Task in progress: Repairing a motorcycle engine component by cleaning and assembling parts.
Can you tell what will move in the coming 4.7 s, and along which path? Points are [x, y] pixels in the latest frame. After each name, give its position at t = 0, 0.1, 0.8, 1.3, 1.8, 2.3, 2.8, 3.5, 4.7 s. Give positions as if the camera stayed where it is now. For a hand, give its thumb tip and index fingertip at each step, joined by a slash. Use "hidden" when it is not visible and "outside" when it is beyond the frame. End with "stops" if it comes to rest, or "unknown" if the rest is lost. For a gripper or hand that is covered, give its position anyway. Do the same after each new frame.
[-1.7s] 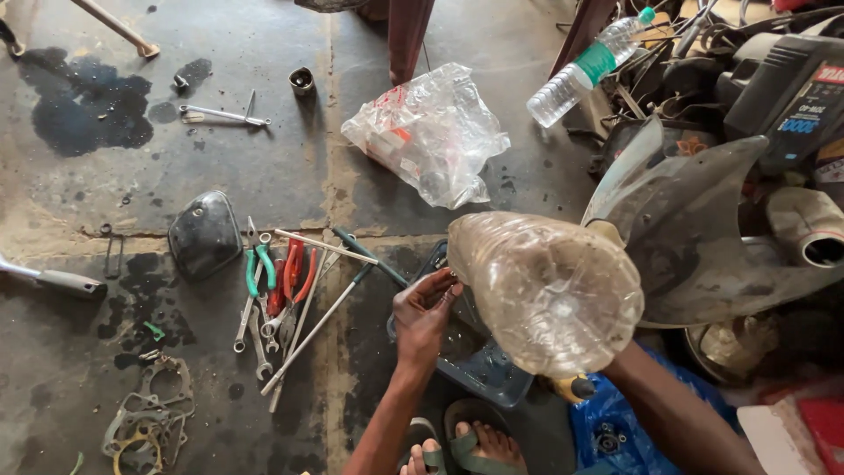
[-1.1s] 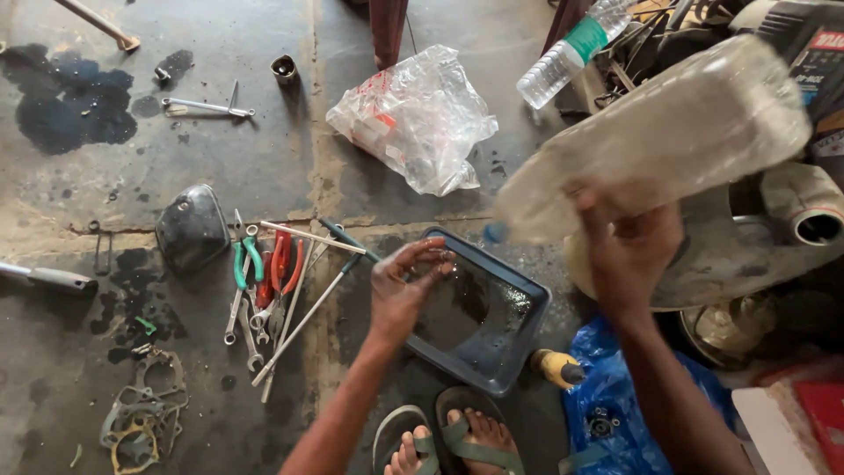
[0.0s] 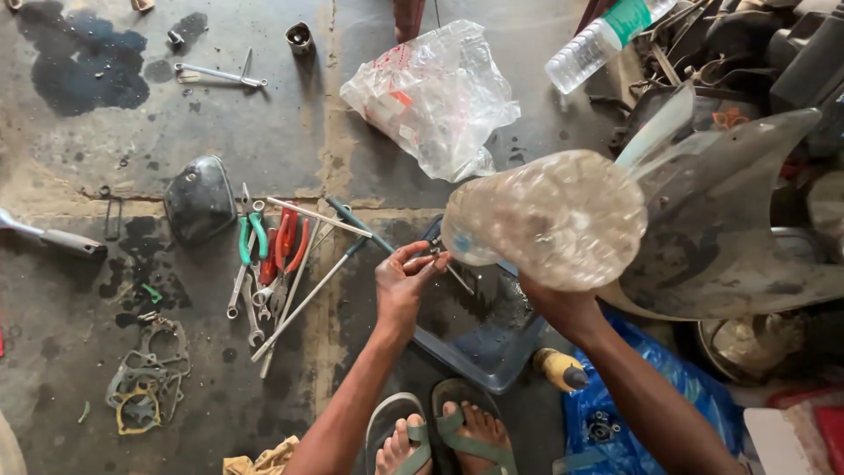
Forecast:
clear plastic bottle with blue cap: [543, 222] [536, 223] [504, 243] [501, 250] [609, 143] [540, 182] [523, 222] stops
long thin metal bolt: [448, 268] [450, 269] [441, 263] [425, 244] [437, 264] [418, 243] [411, 262] [194, 399] outside
left hand: [443, 260]/[429, 243] [444, 261]/[429, 243] [435, 257]/[422, 239] [435, 253]/[420, 235] [451, 263]/[447, 252] [425, 258]/[417, 232] [413, 260]/[409, 225] [245, 354]/[240, 347] outside
right hand: [522, 250]/[522, 225] [520, 256]/[520, 230] [498, 278]/[510, 247] [492, 278]/[512, 244] [565, 189]/[590, 180] [545, 187]/[566, 176] [563, 199]/[596, 174] [412, 350]/[410, 322] [382, 369]/[375, 347]

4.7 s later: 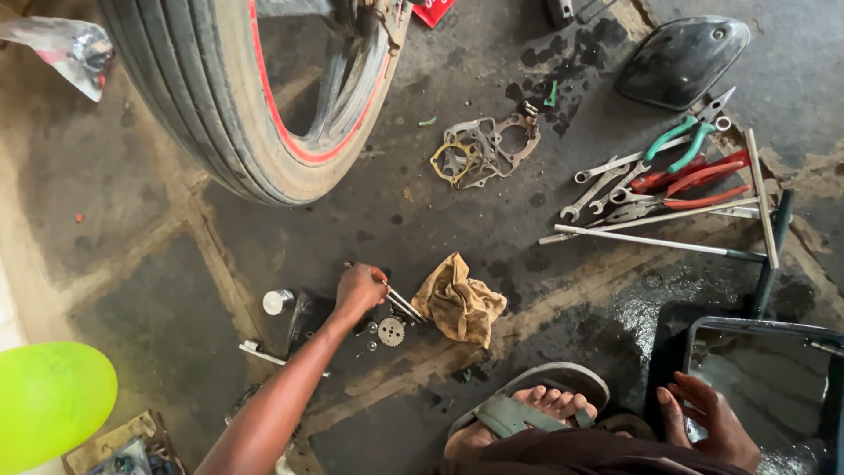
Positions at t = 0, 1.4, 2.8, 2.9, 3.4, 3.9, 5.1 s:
long thin metal bolt: [396, 298] [427, 317] stops
tan cloth rag: [458, 302] [482, 304] outside [775, 385] outside [837, 375] [621, 318]
left hand: [388, 288]/[385, 284] [511, 323]/[520, 291] [784, 373]/[824, 326] [795, 308]/[816, 274] [751, 329]/[795, 330] [799, 394]/outside [551, 227]/[573, 221]
right hand: [665, 391]/[685, 374] [690, 443]/[710, 434] outside [825, 394]/[777, 360] outside [843, 373]/[826, 327] [738, 375]/[728, 358]

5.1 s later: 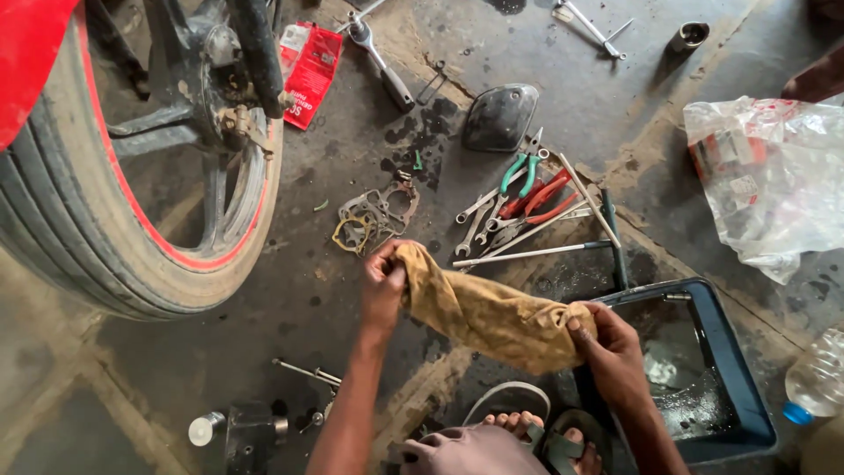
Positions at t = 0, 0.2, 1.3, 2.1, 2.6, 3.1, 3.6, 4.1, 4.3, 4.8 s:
tan cloth rag: [491, 314] [504, 307] [448, 300] [512, 311] [514, 327] [515, 341] [463, 299] [528, 329] [544, 332] [544, 326]
left hand: [404, 261]/[418, 251] [412, 263]/[408, 242] [427, 285]/[423, 275] [538, 357]/[517, 347] [398, 287]/[392, 255] [541, 317]/[519, 292] [453, 307]/[451, 279] [562, 359]/[555, 365] [570, 382]/[541, 352] [535, 276]/[520, 250]
right hand: [576, 322]/[568, 312] [575, 318]/[571, 292] [493, 344]/[474, 327] unknown

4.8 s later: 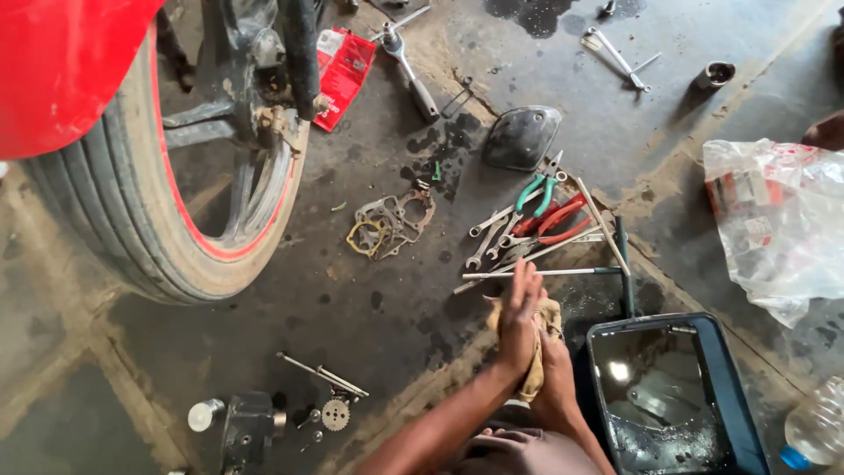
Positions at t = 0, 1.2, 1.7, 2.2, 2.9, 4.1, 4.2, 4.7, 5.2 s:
tan cloth rag: [534, 336] [507, 310] [434, 328] [432, 345] stops
small metal dowels and nuts: [422, 185] [422, 185] [422, 185] [422, 185] [423, 186] [689, 371] [660, 358] [645, 338] [624, 349]
left hand: [530, 287]/[520, 260] [509, 301]/[531, 307] [435, 287]/[437, 299] [440, 260]/[434, 240] [420, 189]/[426, 182] [541, 377]/[544, 355] [535, 378]/[537, 358] [540, 404]/[544, 389] [544, 402]/[549, 389]
right hand: [542, 328]/[521, 320] [498, 363]/[507, 317] [517, 383]/[523, 349] [566, 412]/[568, 385] [599, 451]/[599, 426] [683, 367]/[690, 367] [664, 355]/[671, 352] [649, 336]/[647, 327] [626, 352]/[623, 343]

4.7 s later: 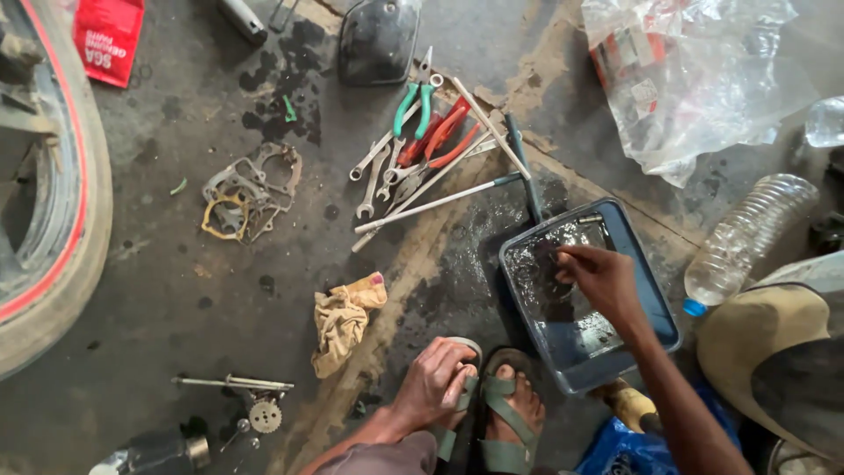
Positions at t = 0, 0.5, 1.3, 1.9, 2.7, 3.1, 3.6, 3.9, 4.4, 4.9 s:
small metal dowels and nuts: [559, 261] [541, 273] [582, 293] [578, 297] [587, 300] [594, 303] [584, 307] [581, 307] [581, 310] [602, 262]
left hand: [468, 370]/[469, 355] [471, 370]/[474, 357] [470, 356]/[473, 343] [468, 345]/[473, 333] [469, 344]/[474, 332] [511, 343]/[512, 328] [573, 313]/[571, 306] [571, 309]/[569, 306] [565, 313]/[568, 309] [559, 316]/[558, 296]
right hand: [563, 257]/[560, 246] [544, 275]/[540, 264] [586, 283]/[580, 283] [591, 299]/[577, 288] [598, 301]/[580, 283] [579, 314]/[582, 288] [588, 302]/[588, 294] [588, 317]/[589, 295] [591, 307]/[589, 300] [591, 274]/[593, 270]

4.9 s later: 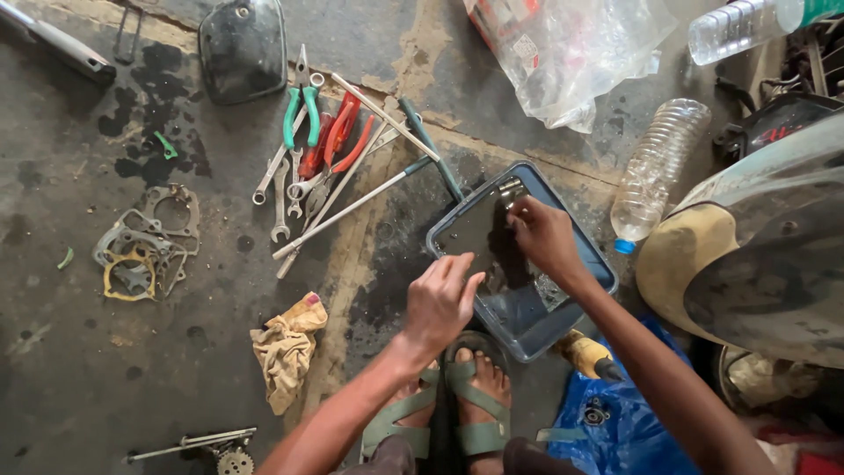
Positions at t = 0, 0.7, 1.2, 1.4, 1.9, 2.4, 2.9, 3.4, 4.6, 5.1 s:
small metal dowels and nuts: [510, 211] [504, 244] [529, 242] [514, 251] [513, 248] [512, 241] [502, 228] [525, 235] [531, 225] hidden
left hand: [479, 278]/[472, 260] [499, 260]/[492, 242] [507, 261]/[504, 251] [513, 261]/[507, 249] [508, 254]/[506, 247] [489, 260]/[485, 242] [337, 299]/[333, 293] [365, 290]/[362, 284] [365, 291]/[362, 285] [353, 291]/[349, 285]
right hand: [504, 225]/[505, 220] [502, 245]/[492, 233] [535, 231]/[525, 233] [517, 241]/[510, 243] [526, 254]/[513, 238] [515, 245]/[508, 241] [508, 226]/[500, 218] [527, 231]/[529, 230] [550, 229]/[530, 211] [624, 241]/[625, 228]

